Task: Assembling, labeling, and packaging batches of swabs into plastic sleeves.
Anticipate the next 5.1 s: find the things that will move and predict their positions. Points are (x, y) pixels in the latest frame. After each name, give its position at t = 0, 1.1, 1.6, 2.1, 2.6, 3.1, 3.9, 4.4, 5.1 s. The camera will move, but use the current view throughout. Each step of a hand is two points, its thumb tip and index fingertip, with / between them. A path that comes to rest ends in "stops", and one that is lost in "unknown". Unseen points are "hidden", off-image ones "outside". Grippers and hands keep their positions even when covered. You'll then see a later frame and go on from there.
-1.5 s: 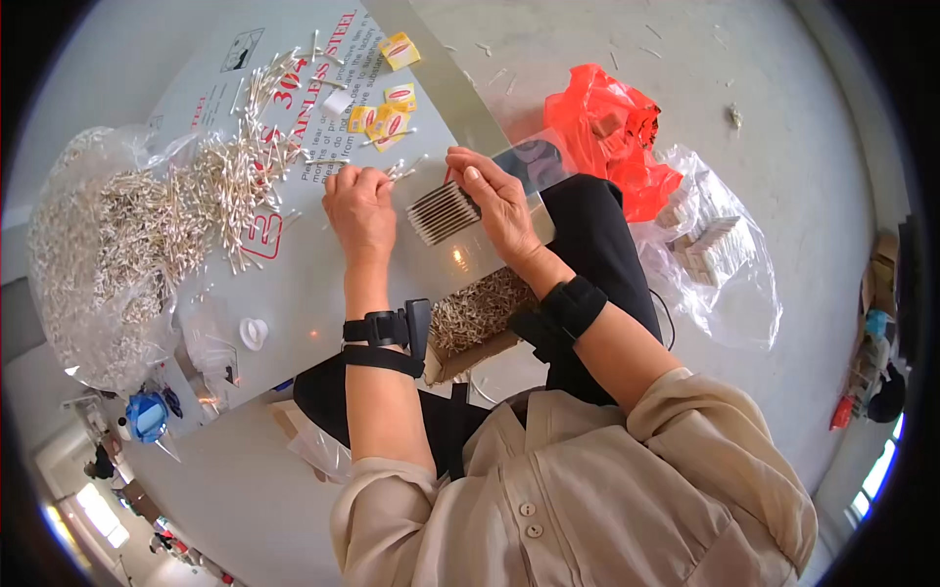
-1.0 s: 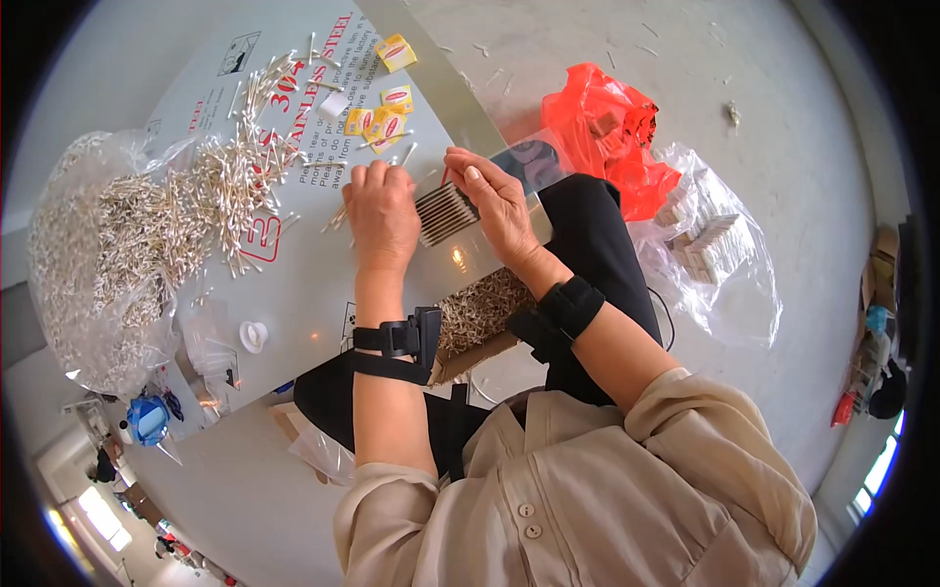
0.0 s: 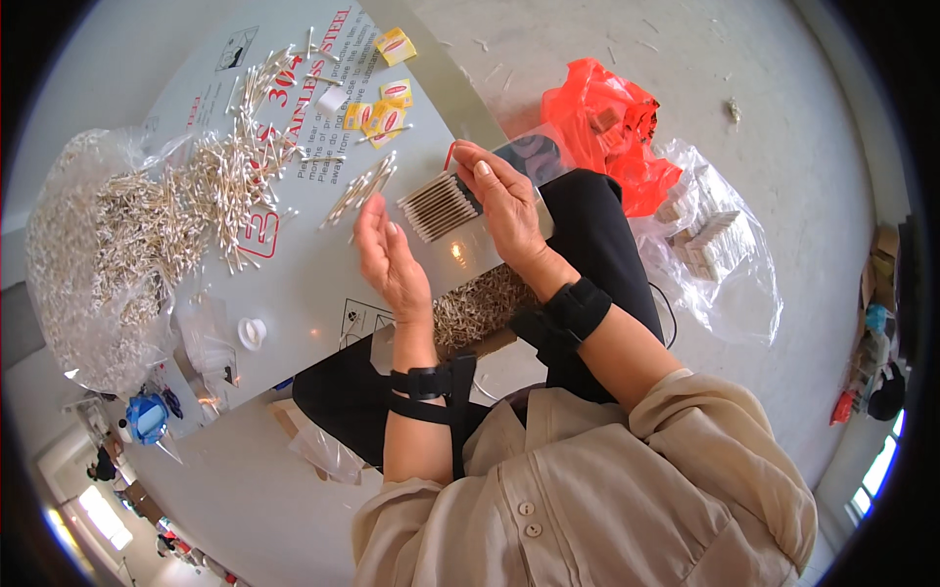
batch of cotton swabs: (439, 207) (452, 204) (452, 204) (452, 204) (452, 206) (452, 206) (453, 207) (456, 205) (471, 195)
dark flat guide card: (517, 160) (517, 160) (517, 160) (517, 160) (517, 160) (517, 160) (484, 169) (467, 189) (470, 184)
left hand: (390, 220)/(376, 194) (474, 240)/(421, 189) unknown
right hand: (480, 162)/(458, 149) (485, 205)/(481, 202) (482, 208)/(482, 205) (483, 209)/(479, 201) (479, 209)/(470, 194) (479, 208)/(469, 196) (474, 218)/(456, 174) (483, 213)/(456, 174) (494, 206)/(477, 169)

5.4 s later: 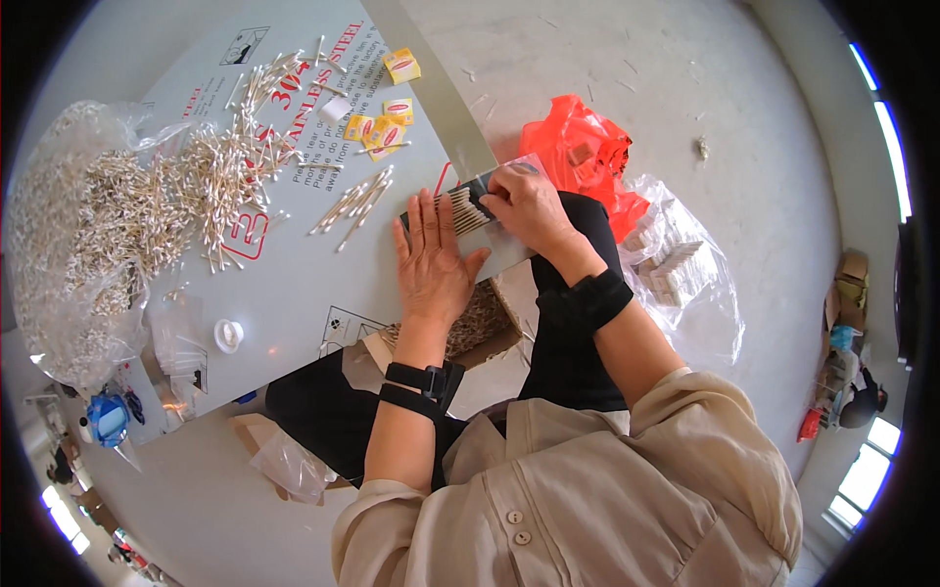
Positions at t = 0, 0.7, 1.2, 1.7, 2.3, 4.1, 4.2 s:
dark flat guide card: (473, 192) (470, 192) (420, 217) (414, 224) (463, 209) (474, 208) (474, 207)
clear plastic sleeve: (524, 172) (501, 204) hidden hidden (510, 187) stops
right hand: (487, 202)/(488, 186) (492, 198)/(500, 194) (487, 195)/(497, 191) (488, 200)/(495, 198) (524, 155)/(517, 163) (504, 179)/(497, 185) (505, 178)/(498, 184)

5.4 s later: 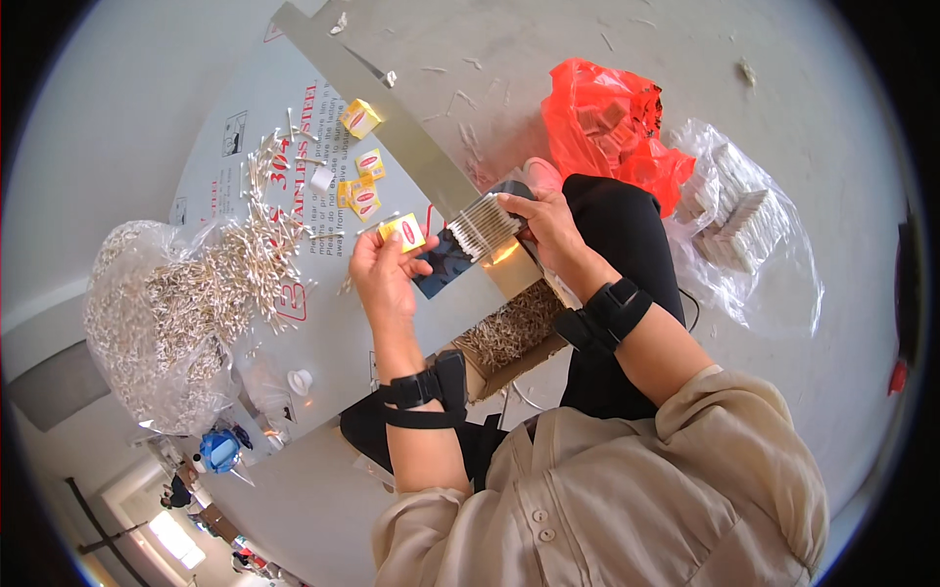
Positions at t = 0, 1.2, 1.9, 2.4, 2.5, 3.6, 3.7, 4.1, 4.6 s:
dark flat guide card: (455, 251) (470, 232) (471, 234) (463, 236) (460, 237) (457, 241) (456, 242) (456, 239) (421, 261)
yellow paper label: (402, 232) (461, 248) (472, 233) (476, 231) (477, 232) (485, 221) stops
left hand: (396, 225)/(390, 227) (450, 249)/(455, 261) (452, 230)/(447, 238) (499, 260)/(444, 231) (508, 263)/(450, 232) (489, 267)/(458, 236) (487, 264)/(444, 234) (501, 260)/(439, 235) (503, 259)/(441, 233)

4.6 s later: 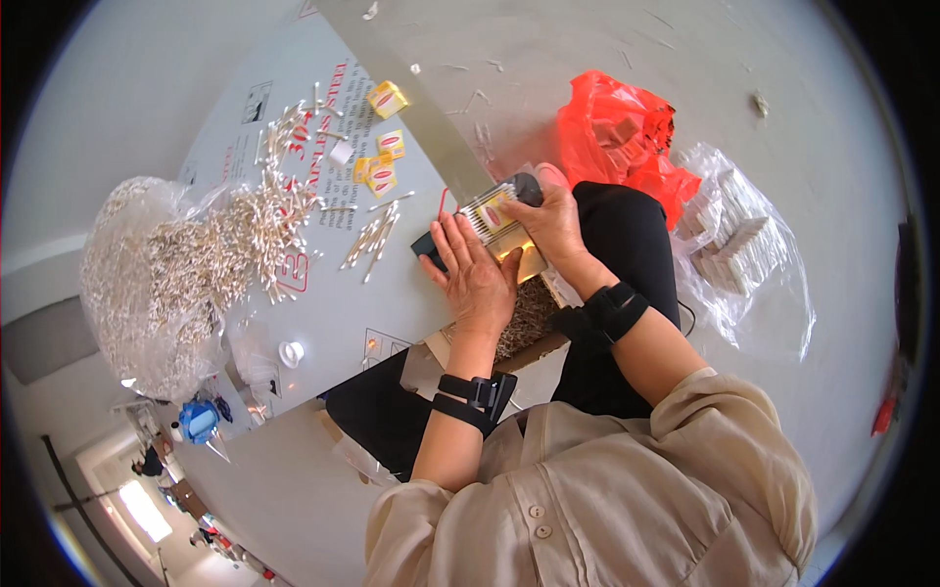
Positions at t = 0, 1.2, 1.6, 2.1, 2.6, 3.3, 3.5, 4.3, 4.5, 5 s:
batch of cotton swabs: (489, 211) (508, 207) stops
batch of cotton swabs: (369, 238) (369, 238) (374, 231) (410, 258) (415, 257) (425, 259) (425, 258) (431, 261) (437, 259) (429, 259)
dark flat guide card: (429, 245) (389, 271) stops
clear plastic sleeve: (505, 201) (526, 197) stops
left hand: (509, 252)/(452, 219) (380, 283)/(375, 281) (378, 249)/(364, 243) (403, 255)/(399, 252) (399, 260)/(399, 255) (445, 268)/(397, 239) unknown
right hand: (501, 205)/(508, 196) (431, 250)/(435, 249) (432, 262)/(435, 262) (438, 270)/(440, 266) (442, 271)/(448, 269) (436, 252)/(430, 234) (430, 248)/(432, 238) (425, 230)/(430, 229) (431, 228)/(434, 225) (441, 222)/(434, 204)

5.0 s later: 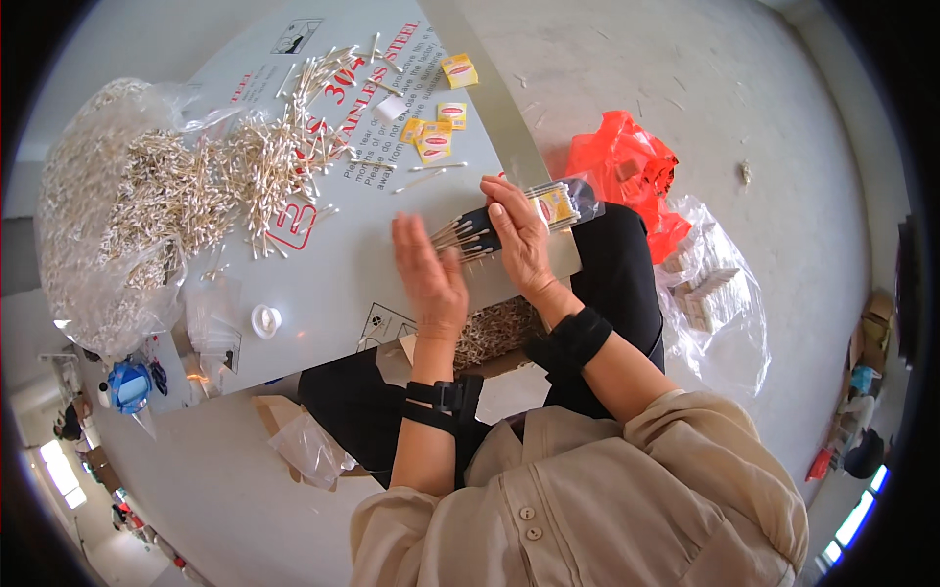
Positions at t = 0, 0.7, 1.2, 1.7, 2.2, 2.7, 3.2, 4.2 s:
left hand: (460, 247)/(417, 213) (416, 235)/(413, 222) (420, 244)/(422, 227) (419, 240)/(422, 227) (425, 241)/(432, 226) (424, 209)/(423, 204) (442, 233)/(431, 205) (470, 262)/(443, 211)
right hand: (490, 203)/(483, 185) (471, 220)/(465, 206) (472, 229)/(471, 224) (473, 227)/(472, 223) (473, 226)/(474, 223) (469, 181)/(469, 163) (469, 208)/(468, 208) (507, 220)/(498, 189)

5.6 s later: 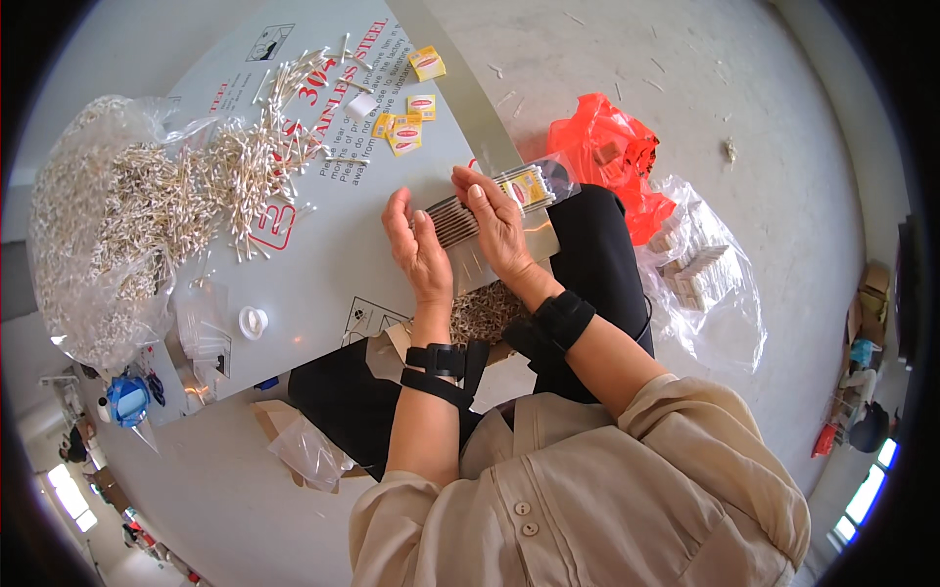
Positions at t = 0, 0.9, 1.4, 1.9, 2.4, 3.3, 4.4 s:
right hand: (472, 187)/(457, 173) (482, 222)/(486, 225) (483, 227)/(481, 223) (483, 221)/(474, 209) (480, 223)/(472, 214) (475, 226)/(471, 210) (476, 226)/(471, 202)

